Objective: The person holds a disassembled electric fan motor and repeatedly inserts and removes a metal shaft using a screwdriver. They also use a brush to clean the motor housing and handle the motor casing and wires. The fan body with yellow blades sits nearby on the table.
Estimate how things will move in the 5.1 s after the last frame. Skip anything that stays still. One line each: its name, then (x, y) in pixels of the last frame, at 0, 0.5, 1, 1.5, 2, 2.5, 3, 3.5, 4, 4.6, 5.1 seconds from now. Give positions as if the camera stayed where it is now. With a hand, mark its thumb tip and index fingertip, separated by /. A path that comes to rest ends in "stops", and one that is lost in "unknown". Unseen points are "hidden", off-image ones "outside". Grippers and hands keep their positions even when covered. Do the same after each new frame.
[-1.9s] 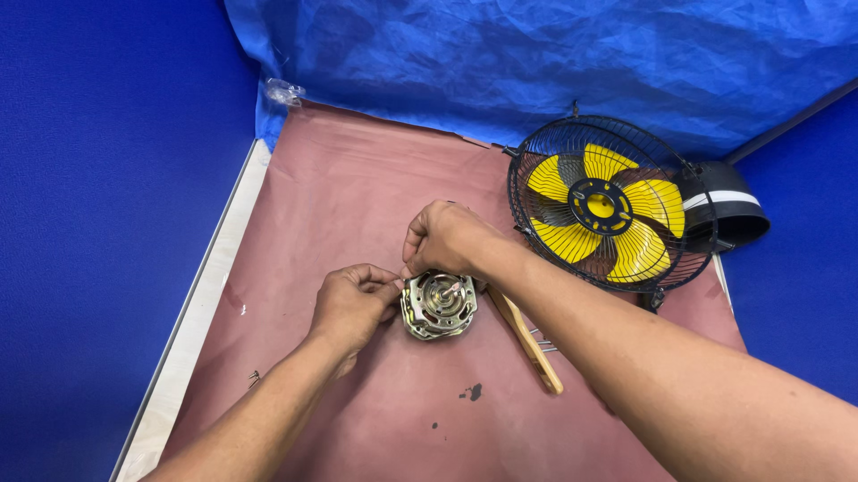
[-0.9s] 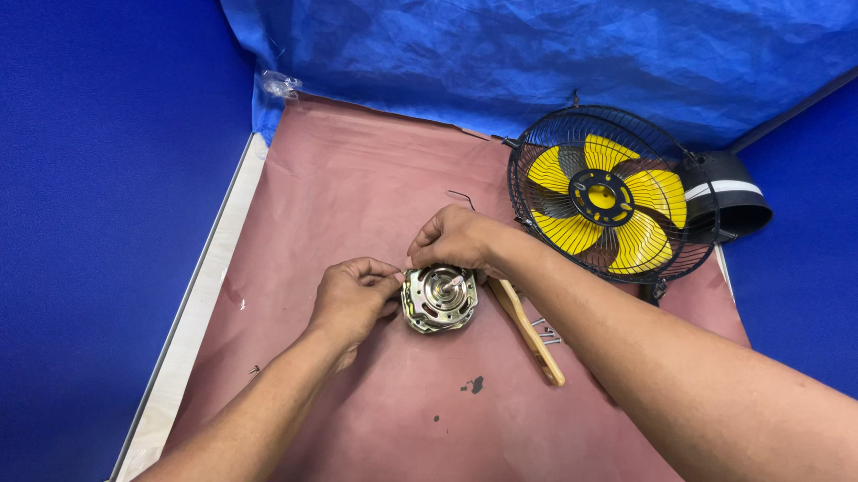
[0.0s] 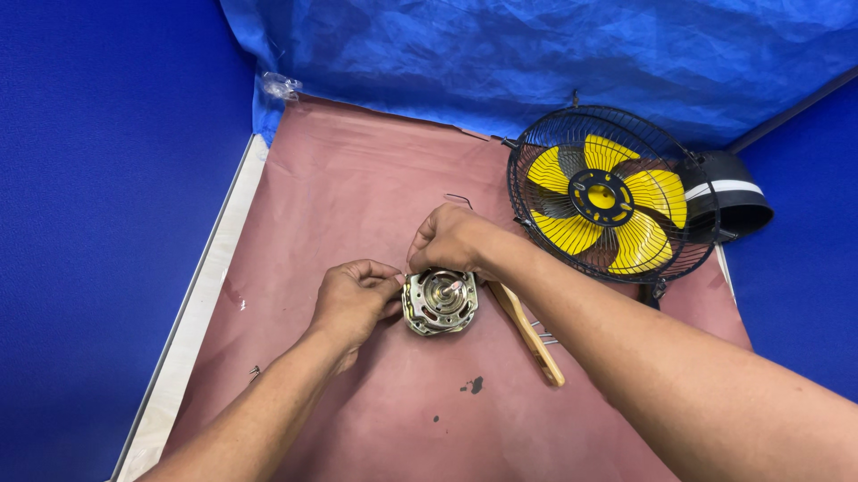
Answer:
metal fan motor with wires: (440, 299) (442, 298) (440, 301) (429, 298) (426, 282) (416, 269) stops
left hand: (403, 278)/(404, 280) (402, 277)/(405, 280) (389, 274)/(398, 277) (391, 273)/(399, 277) (383, 259)/(390, 258) (381, 242)/(385, 240) (385, 253)/(385, 251) (390, 247)/(393, 245) (389, 247)/(389, 249) (435, 273)/(395, 240) (434, 274)/(399, 244)
right hand: (416, 269)/(414, 266) (415, 253)/(415, 258) (398, 267)/(419, 256) (424, 308)/(418, 276) (414, 298)/(410, 253) (416, 295)/(415, 245) (421, 297)/(422, 246) (422, 294)/(423, 245) (422, 297)/(423, 246) (446, 255)/(426, 238) (452, 259)/(428, 251)

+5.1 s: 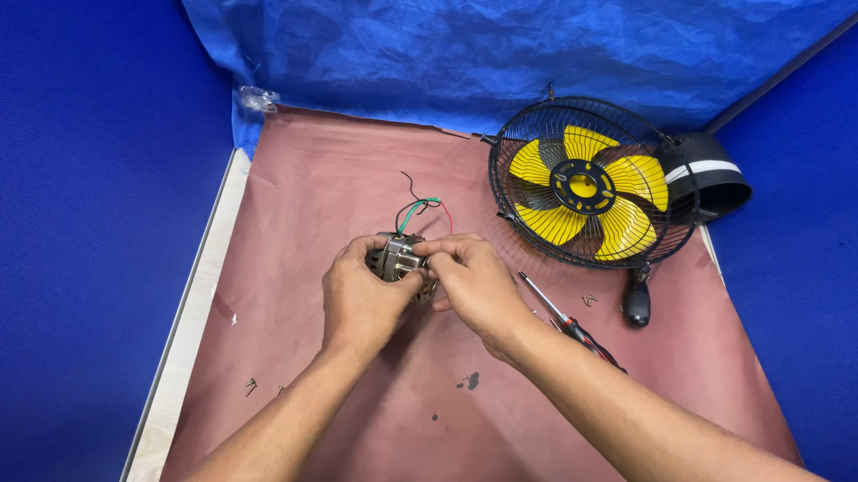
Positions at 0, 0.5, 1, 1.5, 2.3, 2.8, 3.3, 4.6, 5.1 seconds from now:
screwdriver with red and black handle: (574, 328) (574, 328) (571, 327) (497, 292) (468, 298) (468, 299) (465, 317) (477, 311) (476, 311)
left hand: (421, 275)/(384, 247) (414, 276)/(390, 247) (414, 279)/(392, 245) (405, 274)/(384, 243) (406, 276)/(386, 239) (406, 276)/(384, 240) (404, 276)/(386, 241) (383, 233)/(390, 241) (373, 235)/(383, 240)
right hand: (437, 258)/(413, 252) (461, 269)/(451, 267) (568, 326)/(549, 292) (487, 291)/(467, 254) (465, 291)/(439, 272) (458, 288)/(435, 264) (443, 323)/(431, 292) (465, 319)/(446, 287) (463, 319)/(446, 288)

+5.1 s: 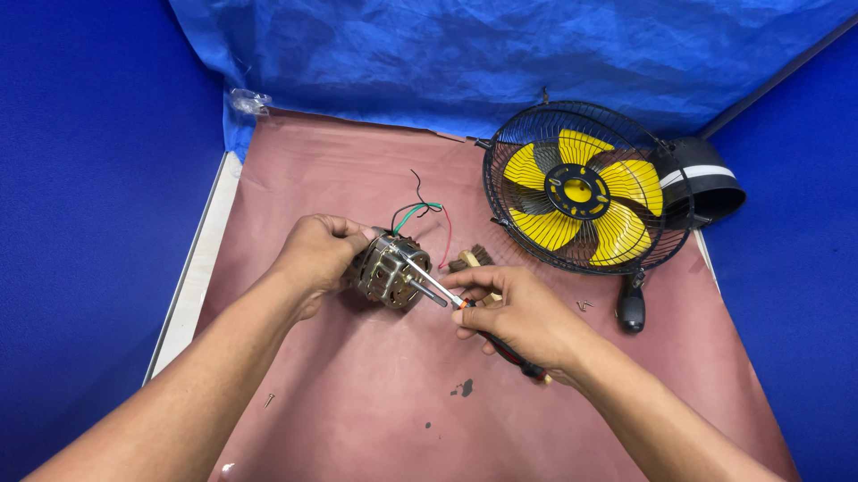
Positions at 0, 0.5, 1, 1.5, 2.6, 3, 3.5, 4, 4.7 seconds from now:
screwdriver with red and black handle: (468, 311) (465, 311) (466, 309) (468, 307) (431, 240) stops
right hand: (457, 321)/(441, 290) (455, 305)/(437, 285) (452, 315)/(437, 280) (460, 311)/(442, 294) (399, 248)/(408, 243) stops

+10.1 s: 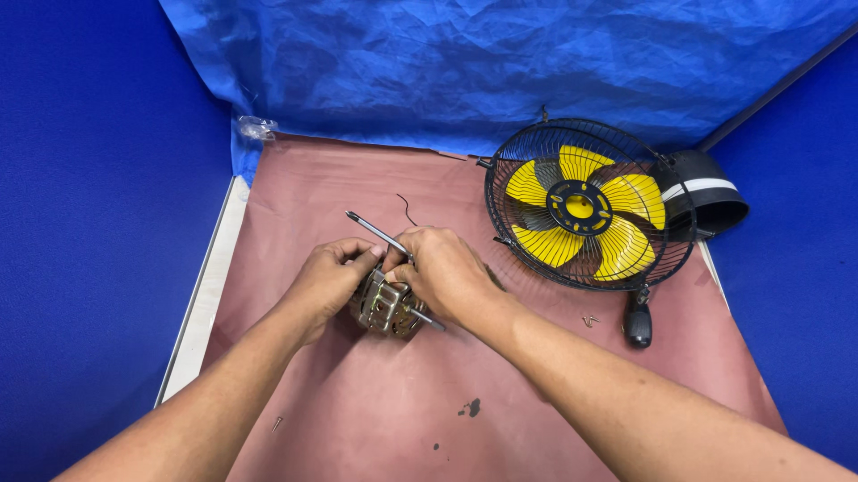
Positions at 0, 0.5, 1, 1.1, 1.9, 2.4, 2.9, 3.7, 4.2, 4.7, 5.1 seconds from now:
left hand: (379, 247)/(389, 263) (378, 254)/(376, 259) (372, 271)/(373, 272) (371, 273)/(372, 273) (370, 263)/(369, 267) (370, 272)/(376, 270) (370, 261)/(374, 265) (394, 287)/(377, 263) (373, 262)/(374, 264) stops

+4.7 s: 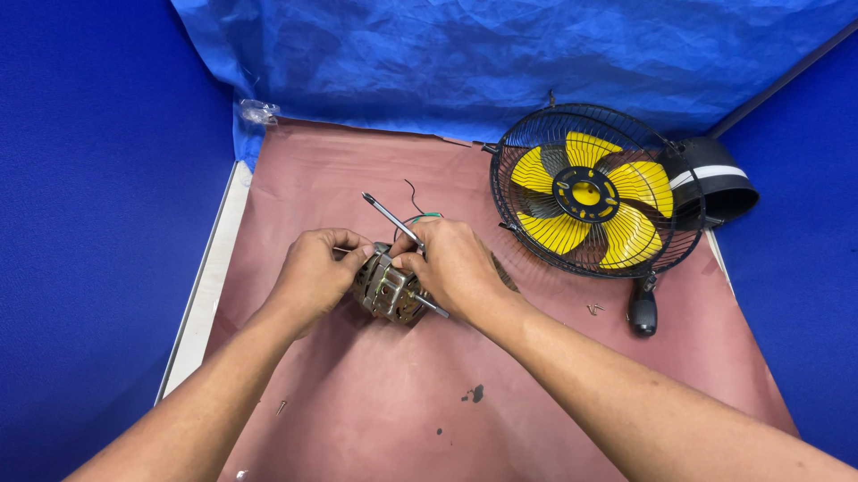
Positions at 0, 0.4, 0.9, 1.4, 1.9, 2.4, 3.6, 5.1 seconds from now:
screwdriver with red and black handle: (430, 253) (429, 253) (431, 254) (431, 254) (432, 254) (432, 251) (462, 277) (474, 303)
left hand: (369, 249)/(371, 253) (371, 247)/(373, 251) (363, 254)/(365, 243) (363, 252)/(369, 241) (368, 252)/(374, 238) (390, 281)/(375, 227) (406, 291)/(374, 232) (405, 289)/(376, 231)
right hand: (401, 262)/(400, 252) (401, 263)/(400, 253) (401, 264)/(400, 254) (401, 263)/(400, 255) (402, 265)/(400, 255) (403, 262)/(400, 251) (452, 288)/(443, 278) (456, 306)/(441, 273)

